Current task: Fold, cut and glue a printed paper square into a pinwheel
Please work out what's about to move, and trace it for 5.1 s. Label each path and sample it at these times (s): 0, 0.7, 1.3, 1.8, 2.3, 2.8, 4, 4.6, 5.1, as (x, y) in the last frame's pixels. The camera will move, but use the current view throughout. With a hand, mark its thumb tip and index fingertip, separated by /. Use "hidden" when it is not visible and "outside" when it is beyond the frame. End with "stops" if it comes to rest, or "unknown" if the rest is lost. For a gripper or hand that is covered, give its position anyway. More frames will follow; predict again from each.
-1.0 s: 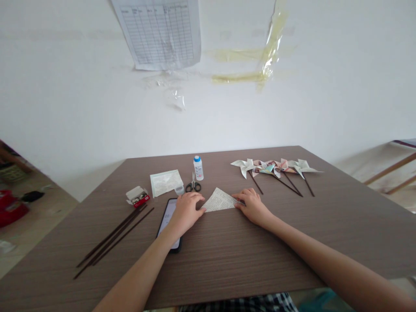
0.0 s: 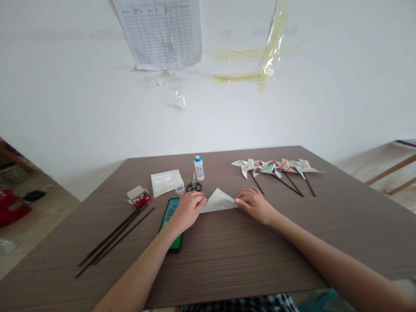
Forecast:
printed paper square: (219, 202) (222, 211) (222, 211) (222, 211) (223, 204) (222, 206) (223, 206) (223, 203) (221, 201)
left hand: (204, 199)/(209, 205) (207, 213)/(209, 206) (207, 212)/(212, 201) (208, 215)/(213, 204) (211, 215)/(217, 204) (212, 213)/(218, 205) (216, 223)/(220, 211) (216, 215)/(220, 211) (214, 205)/(218, 211)
right hand: (232, 200)/(234, 209) (236, 209)/(234, 211) (237, 210)/(232, 210) (235, 208)/(230, 211) (232, 213)/(229, 202) (234, 209)/(227, 206) (238, 216)/(228, 207) (234, 220)/(228, 208) (233, 215)/(229, 212)

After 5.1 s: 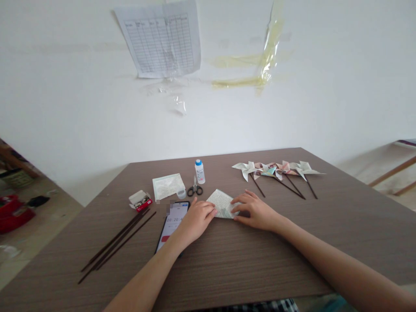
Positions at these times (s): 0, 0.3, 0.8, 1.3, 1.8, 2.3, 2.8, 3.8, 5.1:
left hand: (215, 210)/(219, 215) (214, 208)/(218, 216) (213, 209)/(211, 216) (208, 207)/(210, 208) (208, 208)/(213, 209) (209, 209)/(212, 210) (209, 208)/(212, 206) (217, 207)/(224, 202) (225, 208)/(225, 202)
right hand: (234, 219)/(230, 216) (233, 221)/(230, 218) (236, 204)/(234, 208) (237, 205)/(232, 204) (237, 208)/(229, 204) (238, 205)/(229, 203) stops

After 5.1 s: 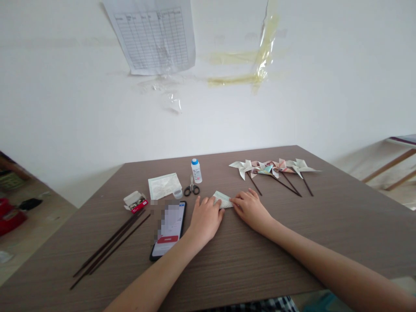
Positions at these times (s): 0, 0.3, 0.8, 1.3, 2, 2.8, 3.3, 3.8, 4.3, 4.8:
right hand: (235, 203)/(229, 204) (235, 203)/(230, 204) (235, 203)/(230, 203) (235, 202)/(230, 203) (235, 203)/(230, 204) (235, 203)/(231, 206) (235, 203)/(231, 206) (232, 204)/(229, 203) (224, 207)/(229, 200) (232, 206)/(229, 192)

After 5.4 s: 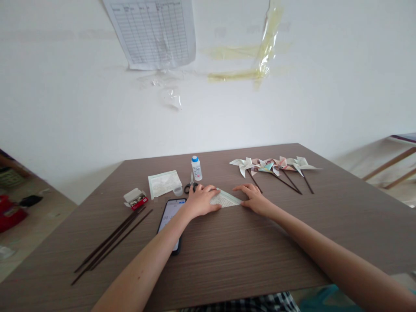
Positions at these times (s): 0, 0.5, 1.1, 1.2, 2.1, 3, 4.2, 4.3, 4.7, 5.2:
right hand: (244, 203)/(232, 190) (228, 203)/(220, 200) (233, 198)/(236, 204) (230, 199)/(234, 202) (240, 203)/(234, 194) (234, 198)/(231, 200) (230, 201)/(226, 198) (227, 202)/(226, 197) (227, 202)/(222, 195) (228, 202)/(222, 195)

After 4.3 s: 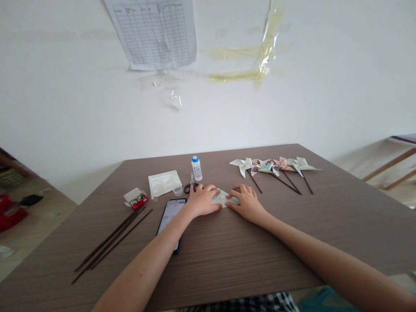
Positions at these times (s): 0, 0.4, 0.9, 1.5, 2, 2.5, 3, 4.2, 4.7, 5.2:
left hand: (223, 206)/(222, 194) (223, 206)/(222, 193) (217, 208)/(222, 195) (201, 210)/(208, 203) (195, 206)/(205, 199) (215, 207)/(216, 204) (222, 205)/(218, 203) (199, 210)/(209, 203) (201, 207)/(209, 203) (219, 206)/(211, 199)
right hand: (227, 202)/(226, 197) (227, 202)/(221, 195) (228, 202)/(221, 195) (227, 203)/(221, 195) (228, 202)/(222, 195) (226, 204)/(222, 195) (227, 205)/(224, 195) (243, 203)/(230, 199) (246, 201)/(231, 199) (228, 205)/(229, 199)

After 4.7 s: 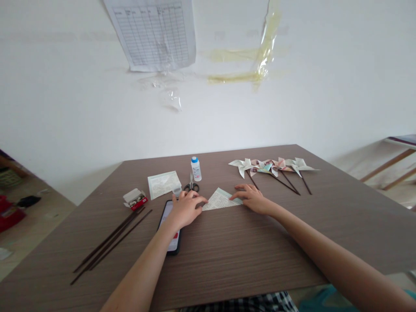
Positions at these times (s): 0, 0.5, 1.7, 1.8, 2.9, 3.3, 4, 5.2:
left hand: (199, 207)/(207, 204) (218, 207)/(209, 199) (199, 210)/(204, 202) (198, 211)/(204, 202) (195, 212)/(205, 204) (201, 209)/(206, 201) (202, 209)/(207, 202) (203, 206)/(207, 202)
right hand: (244, 201)/(229, 200) (226, 205)/(228, 199) (239, 205)/(231, 200) (241, 204)/(231, 200) (245, 200)/(232, 201) (235, 203)/(231, 195) stops

